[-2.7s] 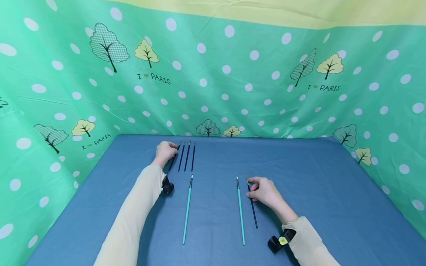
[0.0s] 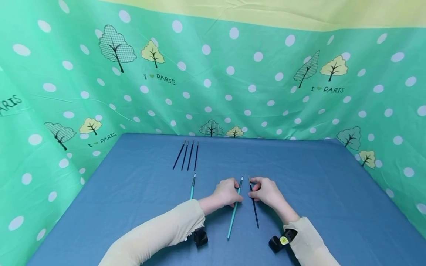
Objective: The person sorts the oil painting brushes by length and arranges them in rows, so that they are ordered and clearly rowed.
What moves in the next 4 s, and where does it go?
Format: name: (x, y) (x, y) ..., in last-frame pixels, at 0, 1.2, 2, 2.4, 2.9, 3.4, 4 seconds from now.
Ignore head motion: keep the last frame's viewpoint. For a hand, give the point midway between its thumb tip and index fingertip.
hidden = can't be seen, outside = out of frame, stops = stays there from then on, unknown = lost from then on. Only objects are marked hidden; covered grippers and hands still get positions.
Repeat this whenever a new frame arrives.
long teal paintbrush: (235, 208) (218, 201) (190, 196) (179, 203) (179, 206) stops
left hand: (238, 195) (221, 185) (193, 180) (181, 187) (181, 191) stops

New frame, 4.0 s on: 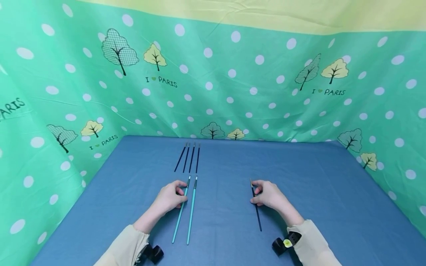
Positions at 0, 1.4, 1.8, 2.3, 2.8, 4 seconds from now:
short black paintbrush: (256, 206) (230, 182) (217, 172) (208, 163) (206, 159) (205, 159)
right hand: (249, 193) (224, 172) (213, 163) (206, 154) stops

